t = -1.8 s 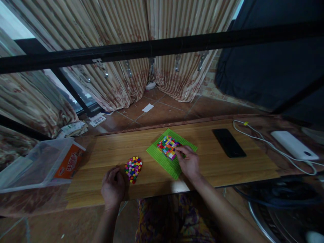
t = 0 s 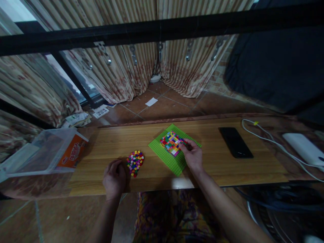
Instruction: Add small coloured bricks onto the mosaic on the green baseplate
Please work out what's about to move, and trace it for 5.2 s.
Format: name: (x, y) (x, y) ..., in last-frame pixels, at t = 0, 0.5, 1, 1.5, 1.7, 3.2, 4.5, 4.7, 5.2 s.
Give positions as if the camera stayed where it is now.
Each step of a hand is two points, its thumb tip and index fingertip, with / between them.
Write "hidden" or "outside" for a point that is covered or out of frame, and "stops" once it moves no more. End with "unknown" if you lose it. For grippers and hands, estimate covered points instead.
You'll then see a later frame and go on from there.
small dark brick: hidden hidden (133, 177) (145, 174) (157, 169) (180, 148) (182, 144) (182, 144) hidden
right hand: (180, 143)/(182, 140) (181, 153)/(180, 149) (134, 180)/(134, 179) (146, 176)/(143, 178) (161, 171)/(155, 171) (182, 148)/(180, 149) (182, 144)/(185, 141) (182, 143)/(184, 141) (169, 157)/(169, 155)

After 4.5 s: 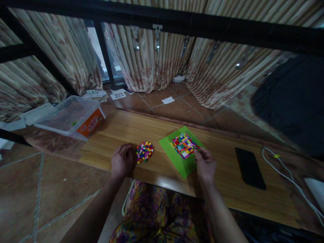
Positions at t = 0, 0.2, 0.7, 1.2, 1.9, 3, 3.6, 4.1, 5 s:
small pale pink brick: hidden hidden hidden (152, 151) (156, 160) (187, 175) (192, 149) (190, 149) hidden
left hand: (130, 151)/(133, 148) (131, 151)/(133, 148) (130, 151)/(134, 148) (130, 151)/(134, 148) (130, 150)/(133, 148) (168, 175)/(165, 181) (160, 164)/(159, 163) (160, 165)/(159, 164) (161, 165)/(160, 161)
right hand: (196, 149)/(198, 148) (195, 149)/(197, 148) (181, 158)/(180, 155) (154, 154)/(149, 148) (158, 160)/(155, 162) (189, 180)/(184, 176) (194, 153)/(192, 150) (191, 150)/(190, 149) (193, 160)/(189, 157)

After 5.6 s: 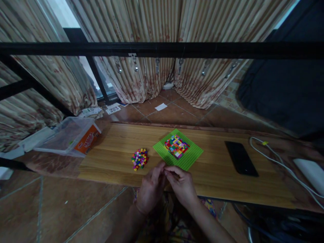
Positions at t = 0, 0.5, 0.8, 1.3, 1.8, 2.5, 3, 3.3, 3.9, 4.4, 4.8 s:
small white brick: (165, 169) (172, 168) (176, 163) (179, 149) (179, 149) (178, 149) (178, 149) hidden hidden hidden hidden
left hand: (164, 176)/(166, 165) (170, 170)/(170, 161) (168, 170)/(170, 163) (116, 154)/(115, 150) (113, 153)/(114, 151) stops
right hand: (166, 172)/(162, 172) (174, 171)/(169, 168) (179, 165)/(174, 163) (180, 151)/(178, 150) (180, 150)/(180, 150) (180, 151)/(178, 150) (180, 151)/(178, 150) (185, 154)/(183, 150) (142, 170)/(141, 169) (149, 169)/(148, 172) (146, 154)/(142, 153)

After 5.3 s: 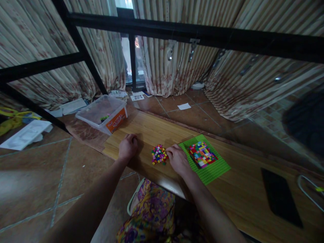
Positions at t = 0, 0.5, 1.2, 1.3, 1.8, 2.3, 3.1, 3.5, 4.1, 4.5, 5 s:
green baseplate with brick mosaic: (204, 158) (204, 158) (204, 158) (204, 158) (204, 158) (204, 158) (204, 158) (204, 158) (204, 158) (204, 158) (198, 153)
small light-coloured brick: hidden hidden hidden (177, 158) (202, 165) (206, 158) (208, 159) (207, 158) (208, 157) (206, 156) (206, 154)
right hand: (169, 152)/(165, 153) (177, 161)/(172, 158) (181, 159)/(175, 156) (181, 160)/(175, 157) (204, 168)/(199, 164) (208, 160)/(204, 155) (210, 161)/(206, 157) (210, 160)/(206, 155) (209, 158)/(208, 154) (209, 157)/(205, 152) (207, 155)/(205, 149)

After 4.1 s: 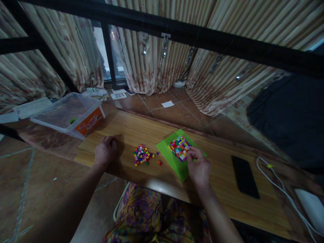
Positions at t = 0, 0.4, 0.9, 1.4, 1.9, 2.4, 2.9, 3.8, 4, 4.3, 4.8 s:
green baseplate with brick mosaic: (182, 153) (182, 153) (179, 149) (179, 149) (179, 149) (179, 149) (179, 149) (178, 148) stops
small orange brick: (160, 161) (160, 161) (160, 161) (160, 161) (158, 160) (190, 151) (187, 147) (187, 149) (186, 148) hidden hidden
right hand: (189, 153)/(188, 149) (189, 152)/(186, 147) (187, 151)/(185, 145) (169, 165)/(167, 161) (159, 162)/(155, 162) (192, 153)/(187, 151) (189, 150)/(185, 147) (189, 150)/(186, 151) (189, 152)/(186, 150) (189, 152)/(185, 148) (163, 165)/(161, 162)

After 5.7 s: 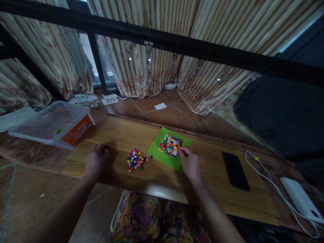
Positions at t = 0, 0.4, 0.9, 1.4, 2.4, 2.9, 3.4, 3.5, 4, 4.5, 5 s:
small purple brick: (151, 157) (151, 157) (151, 157) (151, 157) (183, 152) (180, 148) (180, 149) (180, 149) (178, 149) hidden hidden
right hand: (180, 150)/(177, 150) (178, 149)/(177, 149) (178, 150)/(176, 152) (165, 157)/(161, 158) (184, 154)/(181, 152) (180, 149)/(179, 149) (181, 150)/(178, 150) (181, 150)/(178, 151) (180, 151)/(175, 151) (186, 152)/(183, 150) (148, 163)/(144, 160)

